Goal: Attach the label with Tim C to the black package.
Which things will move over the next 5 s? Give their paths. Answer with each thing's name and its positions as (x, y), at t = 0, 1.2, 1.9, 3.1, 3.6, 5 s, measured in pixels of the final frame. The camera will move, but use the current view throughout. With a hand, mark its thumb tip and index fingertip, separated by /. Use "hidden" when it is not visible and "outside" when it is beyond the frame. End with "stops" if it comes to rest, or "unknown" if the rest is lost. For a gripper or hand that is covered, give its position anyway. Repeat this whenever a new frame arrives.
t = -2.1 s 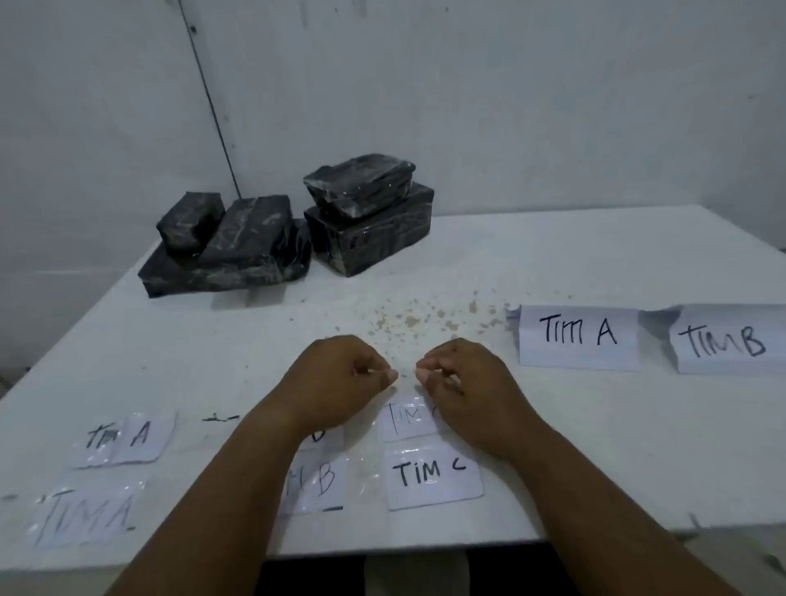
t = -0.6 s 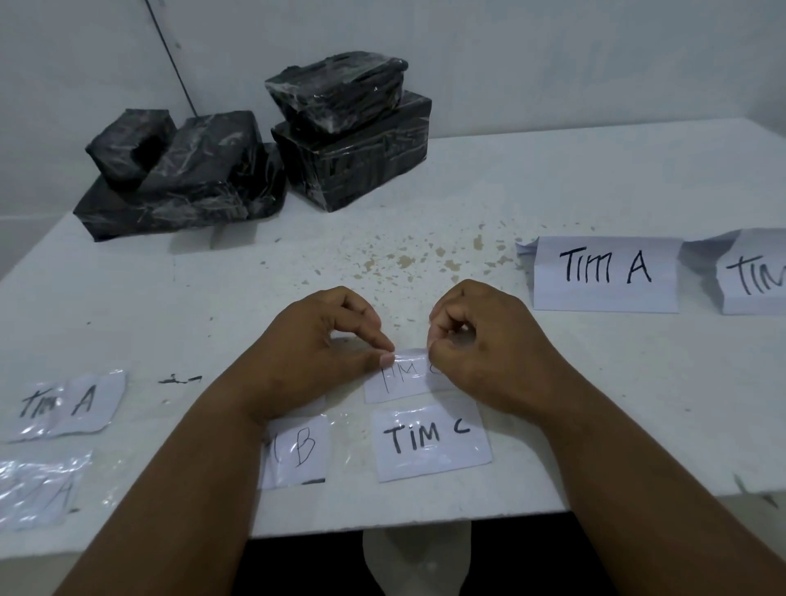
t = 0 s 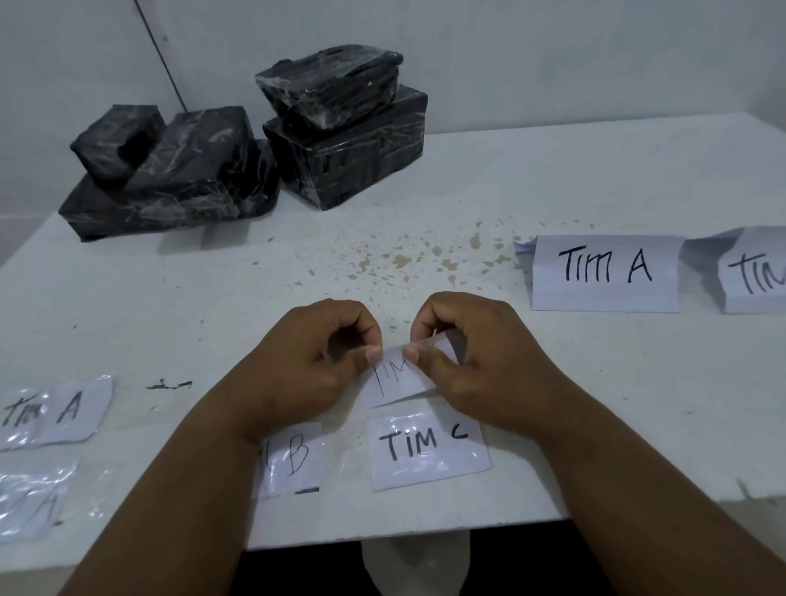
Tim C label in thin pen: (403, 372) (396, 351) (419, 327) (316, 89) outside (342, 112)
small rounded black package: (330, 85) (330, 85) (330, 85) (330, 85) (330, 85) (354, 199)
left hand: (377, 351)/(375, 356) (320, 326)/(320, 349) (327, 352)/(322, 355) (197, 90)/(214, 70) (192, 17)/outside (303, 266)/(287, 251)
right hand: (403, 345)/(417, 346) (415, 322)/(427, 327) (456, 299)/(466, 315) (413, 42)/(417, 67) outside (409, 100)/(413, 102)

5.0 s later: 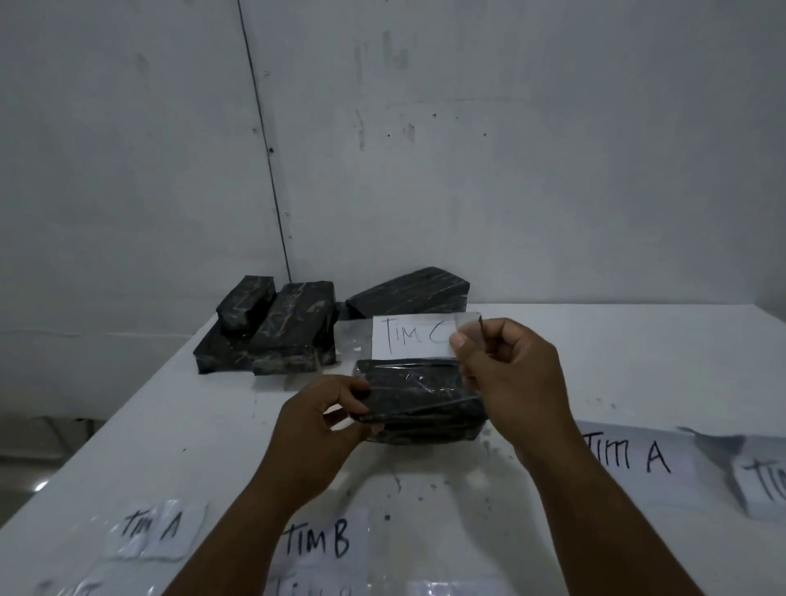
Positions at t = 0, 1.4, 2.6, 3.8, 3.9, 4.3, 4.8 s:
Tim C label in thin pen: (414, 335) (421, 384) (420, 405) (417, 402) (415, 403) (421, 408) (412, 409)
small rounded black package: (418, 399) (422, 421) stops
left hand: (370, 429)/(361, 419) (366, 378)/(371, 393) (373, 398)/(368, 397) (416, 428)/(416, 392) (418, 433)/(413, 395) (417, 434)/(386, 391) (422, 435)/(410, 398)
right hand: (458, 334)/(461, 333) (465, 361)/(470, 376) (457, 389)/(465, 406) (422, 435)/(416, 395) (421, 436)/(418, 396) (427, 429)/(449, 397) (428, 430)/(427, 390)

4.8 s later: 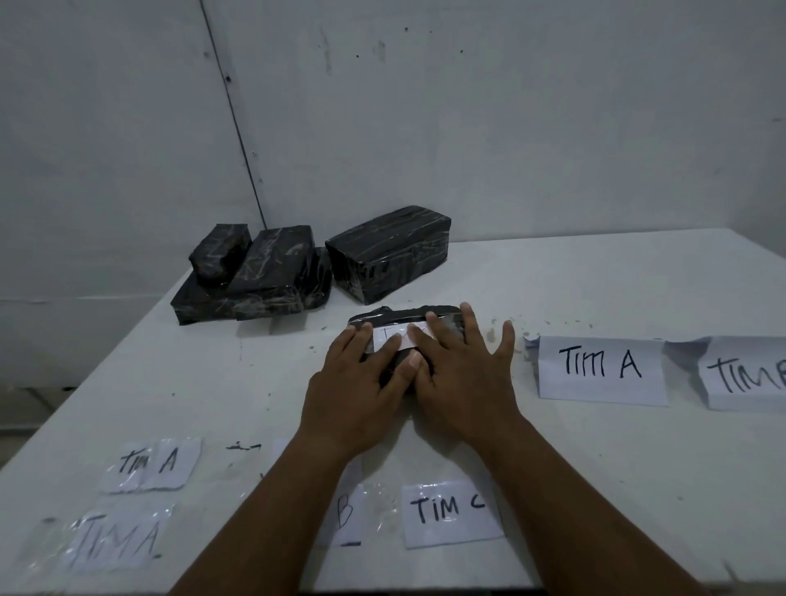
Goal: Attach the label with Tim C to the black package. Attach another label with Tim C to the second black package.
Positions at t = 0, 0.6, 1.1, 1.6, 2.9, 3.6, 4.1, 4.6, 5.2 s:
Tim C label in bold marker: (451, 512) (451, 512) (451, 512) (442, 509) (442, 500) (461, 438) (421, 379) (389, 283) (420, 235)
large black box package: (388, 253) (388, 253) (388, 253) (388, 253) (388, 253) (388, 253) (388, 253) (388, 253) (398, 234)
left hand: (408, 356)/(395, 327) (406, 355)/(364, 327) (457, 489)/(436, 449) (459, 520)/(438, 475) (373, 458)/(379, 481) (412, 488)/(396, 435) (376, 357)/(378, 363) (326, 258)/(327, 255) (393, 274)/(369, 237)
right hand: (414, 352)/(412, 319) (411, 352)/(450, 315) (442, 433)/(440, 431) (452, 490)/(455, 484) (455, 481)/(455, 493) (487, 417)/(487, 424) (454, 369)/(461, 346) (433, 267)/(436, 275) (458, 230)/(459, 244)

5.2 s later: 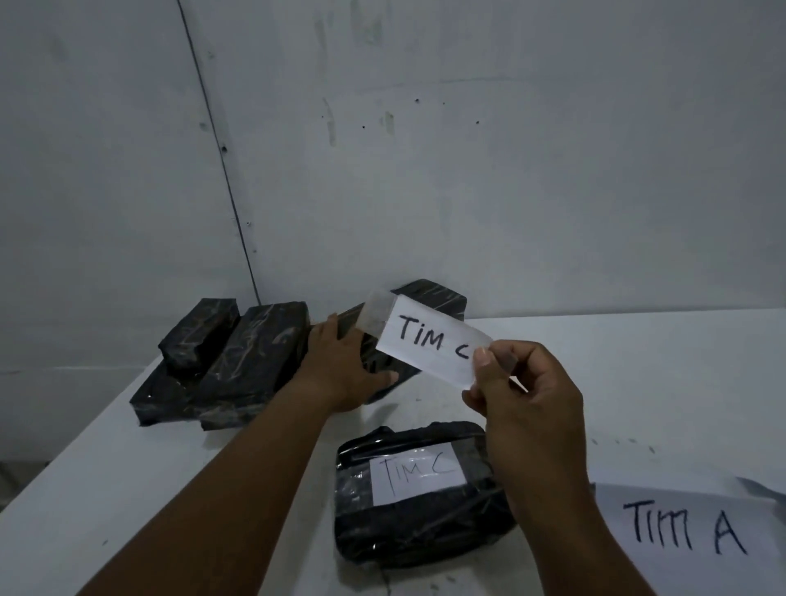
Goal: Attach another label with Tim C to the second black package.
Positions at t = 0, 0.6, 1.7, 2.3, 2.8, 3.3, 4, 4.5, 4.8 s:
Tim C label in bold marker: (432, 340) (441, 342) (458, 525) (500, 570) outside outside outside outside outside
large black box package: (405, 317) (414, 284) outside outside outside stops
left hand: (398, 373)/(371, 322) (394, 335)/(370, 296) outside/(386, 586) outside/(433, 591) outside outside outside stops
right hand: (483, 347)/(485, 365) (495, 349)/(496, 367) (587, 550)/(591, 564) (596, 581)/outside outside outside outside outside outside

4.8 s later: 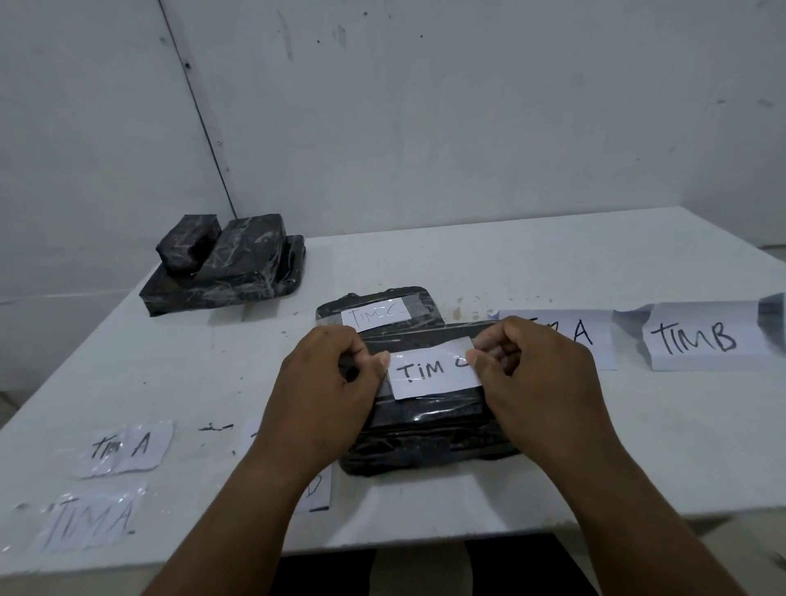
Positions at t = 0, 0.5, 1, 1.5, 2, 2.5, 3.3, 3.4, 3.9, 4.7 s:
Tim C label in thin pen: (376, 315) (376, 315) (376, 315) (376, 315) (376, 315) (376, 315) (363, 252) (364, 231) (429, 311) (399, 312)
small rounded black package: (379, 311) (379, 311) (379, 311) (379, 311) (379, 311) (379, 311) (364, 266) (365, 249) (429, 330) (467, 329)
left hand: (381, 353)/(361, 374) (407, 360)/(407, 343) (424, 391)/(372, 320) (426, 399)/(400, 335) (426, 405)/(397, 339) (388, 388)/(313, 320) (333, 282)/(339, 271) (330, 267)/(325, 242) (373, 339)/(371, 334) (229, 341)/(226, 323)
right hand: (473, 355)/(476, 360) (465, 359)/(471, 325) (453, 382)/(482, 324) (452, 384)/(469, 331) (449, 388)/(469, 320) (434, 371)/(492, 310) (393, 264)/(410, 243) (397, 244)/(414, 217) (471, 331)/(489, 309) (321, 344)/(320, 306)

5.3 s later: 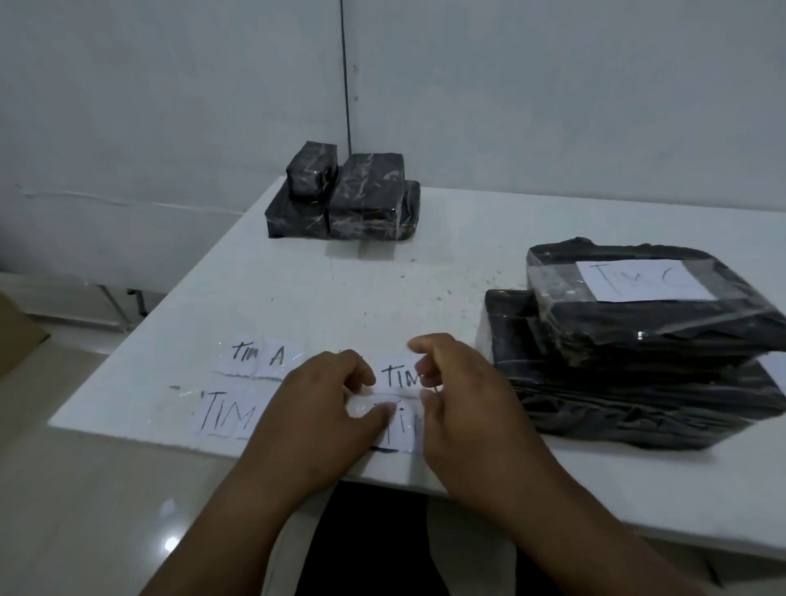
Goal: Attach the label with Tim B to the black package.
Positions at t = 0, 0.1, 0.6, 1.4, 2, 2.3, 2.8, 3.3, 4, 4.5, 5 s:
Tim B label in thin pen: (395, 424) (395, 424) (416, 431) (376, 345) (402, 164) (399, 176) (436, 173) (425, 191) (381, 250) (372, 259) (379, 260)
long flat black package: (367, 194) (367, 194) (367, 194) (367, 194) (367, 194) (376, 165) (367, 196) (359, 245) (358, 285) (350, 286) (350, 286)
left hand: (396, 406)/(373, 390) (395, 413)/(373, 392) (375, 397)/(377, 410) (317, 321)/(306, 300) (352, 187)/(325, 168) (407, 214)/(345, 173) (387, 225)/(359, 200) (340, 290)/(321, 248) (298, 321)/(315, 257) (304, 220)/(322, 231) (317, 236)/(305, 220)
right hand: (420, 402)/(401, 341) (442, 406)/(421, 343) (470, 405)/(435, 331) (424, 353)/(429, 350) (460, 149)/(461, 149) (452, 164)/(455, 167) (486, 167)/(490, 169) (481, 180)/(477, 172) (425, 228)/(430, 222) (416, 237)/(423, 233) (425, 240)/(430, 235)

